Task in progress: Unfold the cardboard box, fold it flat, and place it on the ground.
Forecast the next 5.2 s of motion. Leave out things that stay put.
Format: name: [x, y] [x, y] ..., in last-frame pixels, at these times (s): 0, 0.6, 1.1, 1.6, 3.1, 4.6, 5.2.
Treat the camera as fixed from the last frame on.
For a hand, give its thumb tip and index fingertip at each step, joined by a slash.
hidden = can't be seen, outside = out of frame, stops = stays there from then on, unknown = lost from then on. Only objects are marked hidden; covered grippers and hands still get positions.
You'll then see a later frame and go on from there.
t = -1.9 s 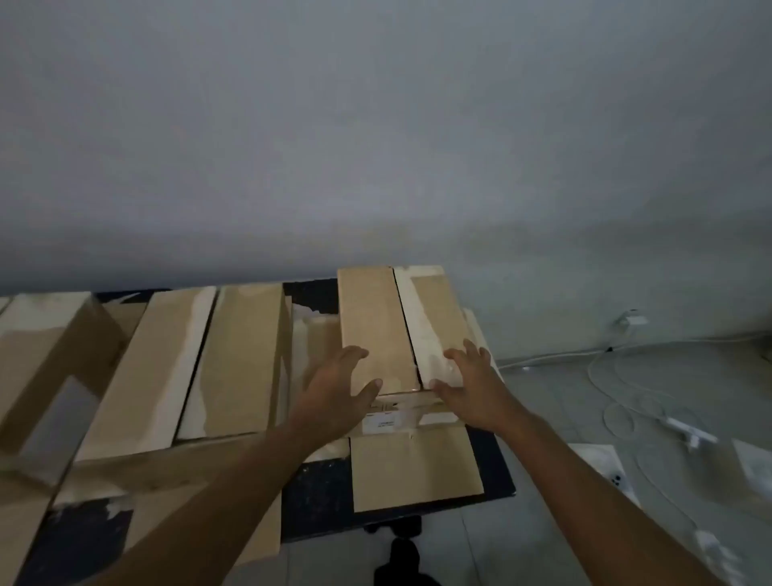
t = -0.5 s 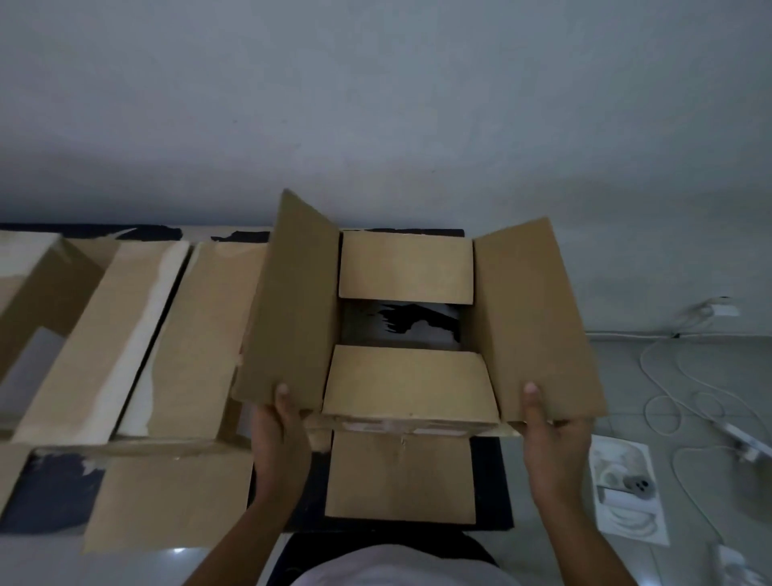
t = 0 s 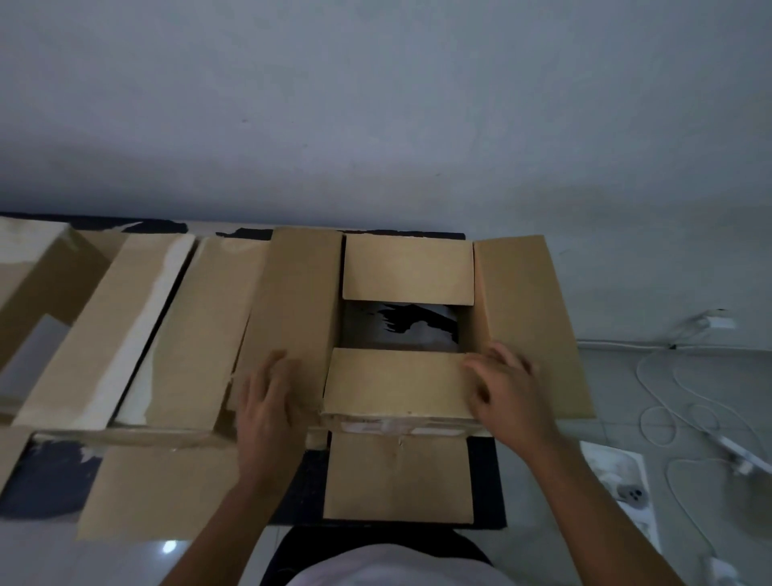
cardboard box with red-bordered battery label: [405, 341] [410, 339] [409, 363] [406, 360] [414, 334] [441, 327] [439, 327]
left hand: [299, 391]/[299, 368] [330, 364]/[325, 359] [330, 330]/[350, 346] [383, 445]/[366, 394] [386, 432]/[341, 364] [400, 340]/[393, 318] [420, 311]/[378, 261]
right hand: [475, 390]/[463, 365] [433, 340]/[439, 335] [493, 400]/[476, 426] [447, 421]/[434, 412] [439, 274]/[454, 229] [568, 364]/[501, 348] [567, 359]/[475, 331]

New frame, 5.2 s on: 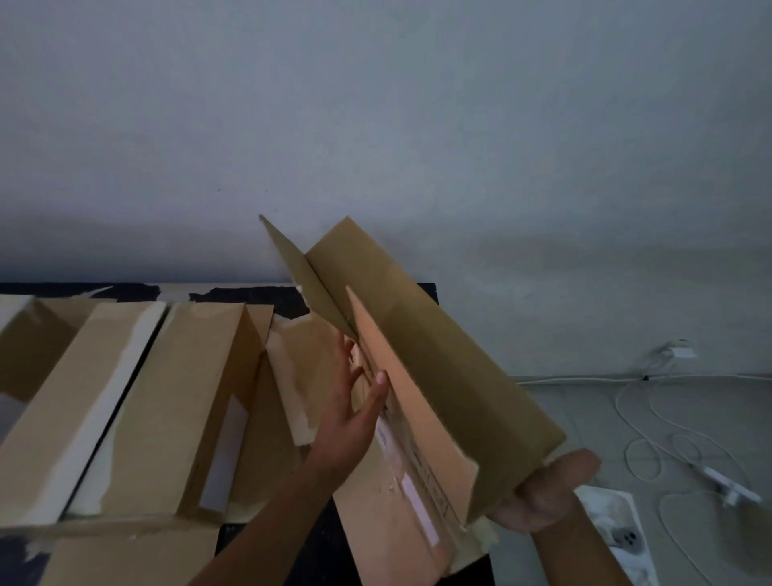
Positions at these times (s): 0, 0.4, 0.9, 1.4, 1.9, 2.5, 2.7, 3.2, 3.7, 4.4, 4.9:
cardboard box with red-bordered battery label: [404, 393] [380, 391] [374, 378] [375, 380] [384, 386] [419, 399] [440, 421] [437, 430] [416, 419] outside hidden
left hand: [387, 377]/[346, 327] [388, 392]/[356, 338] [380, 358]/[362, 319] [395, 360]/[367, 323] [391, 403]/[380, 368] [318, 414]/[320, 440] [341, 423]/[346, 450] [354, 406]/[330, 413] [352, 373]/[354, 390] outside unknown
right hand: [525, 420]/[443, 390] [395, 377]/[377, 386] [339, 302]/[390, 278] [339, 326]/[375, 276] [377, 307]/[371, 265] [498, 321]/[498, 294] [518, 354]/[519, 326] [513, 390]/[516, 377] [503, 387]/[502, 373] [77, 319]/[122, 219] unknown

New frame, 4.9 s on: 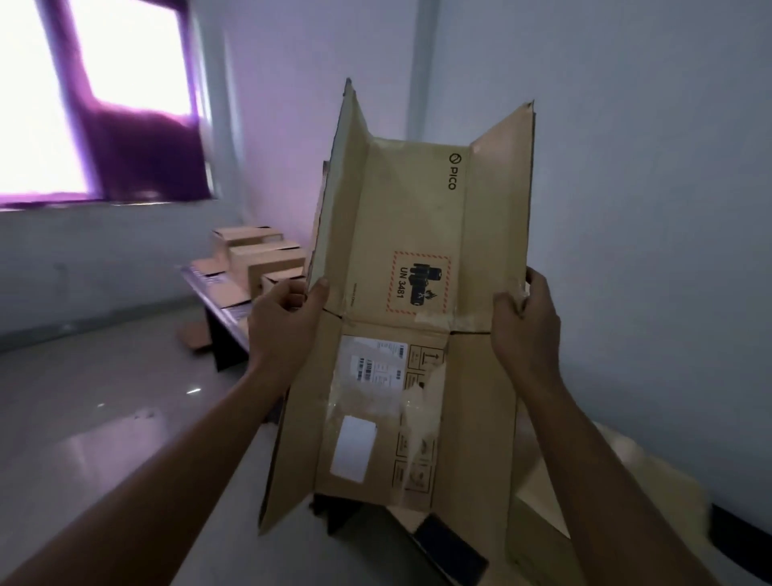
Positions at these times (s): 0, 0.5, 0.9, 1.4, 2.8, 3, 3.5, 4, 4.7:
cardboard box with red-bordered battery label: [396, 329] [193, 261] [131, 231] [133, 217] [178, 237] [188, 249] [211, 299] [232, 318] [208, 242]
left hand: [322, 280]/[322, 300] [122, 228]/[126, 243] [69, 203]/[74, 215] [91, 201]/[93, 211] [168, 226]/[164, 230] [183, 240]/[178, 241] [208, 287]/[203, 287] [223, 307]/[222, 309] [215, 237]/[220, 239]
right hand: [506, 290]/[513, 266] [251, 226]/[254, 215] [181, 203]/[184, 195] [170, 200]/[174, 195] [201, 241]/[208, 242] [209, 256]/[214, 258] [228, 310]/[233, 310] [246, 326]/[253, 328] [227, 248]/[227, 251]

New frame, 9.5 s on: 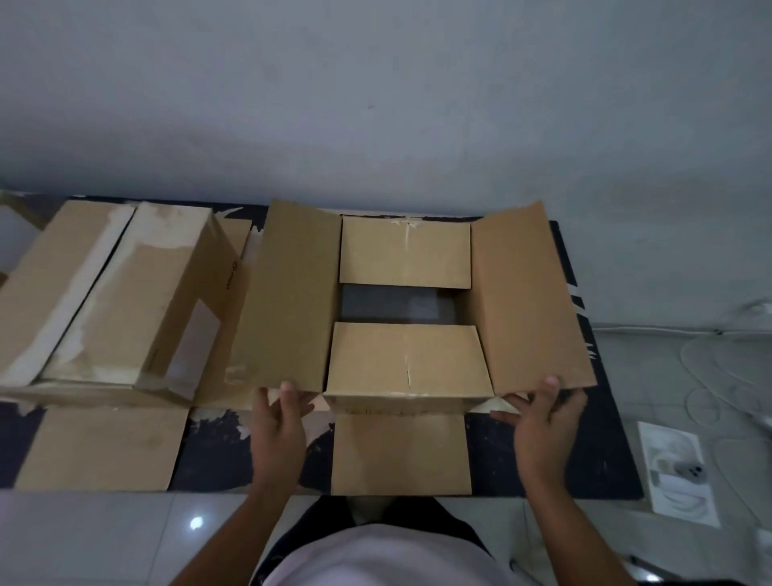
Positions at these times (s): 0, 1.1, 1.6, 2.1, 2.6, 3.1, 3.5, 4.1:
cardboard box with blank white label: [404, 320] [407, 315] [404, 343] [407, 343] [407, 324] [399, 323] [405, 322] [405, 326]
left hand: [290, 385]/[292, 384] [351, 318]/[345, 305] [377, 398]/[340, 316] [376, 398]/[321, 311] [377, 395]/[320, 310] [374, 393]/[316, 310] [372, 388]/[318, 313] [317, 418]/[312, 417]
right hand: [554, 380]/[559, 371] [457, 303]/[469, 310] [473, 424]/[468, 382] [420, 311]/[415, 308] [440, 279]/[440, 260] [436, 254]/[452, 203] [441, 262]/[456, 223] [497, 388]/[570, 361]

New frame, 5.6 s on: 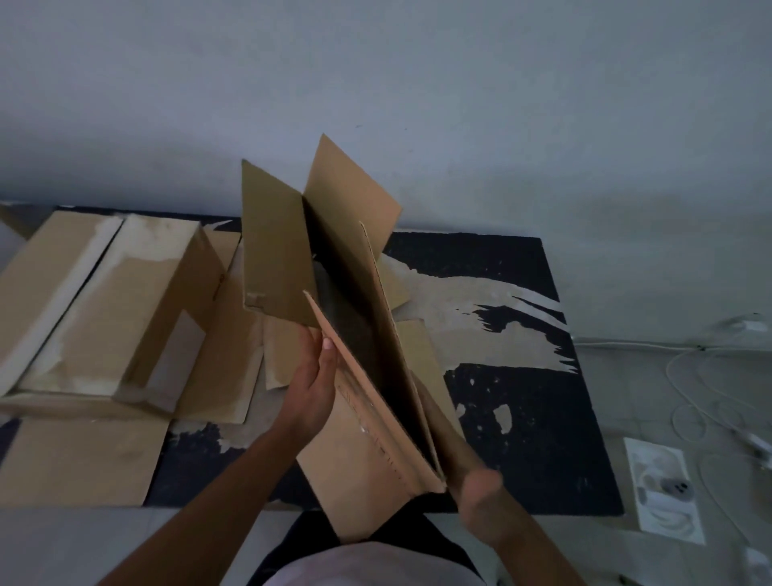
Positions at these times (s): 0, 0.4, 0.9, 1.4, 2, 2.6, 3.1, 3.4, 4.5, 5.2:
cardboard box with blank white label: [356, 344] [352, 350] [341, 320] [345, 325] [344, 332] [437, 320] [493, 362] [487, 371] [324, 349] outside
left hand: [332, 339]/[329, 311] [321, 345]/[294, 314] [313, 307]/[306, 272] [363, 312]/[346, 281] [325, 321]/[308, 298] [346, 346]/[326, 341] [419, 362]/[393, 347] [407, 345]/[389, 343] [190, 326]/[195, 325] unknown
right hand: [453, 454]/[403, 383] [403, 321]/[390, 318] [351, 251]/[363, 230] [328, 250]/[328, 242] [363, 247]/[363, 237] [541, 261]/[534, 257] [581, 329]/[582, 328] [568, 353]/[581, 352] [452, 281]/[453, 273] outside

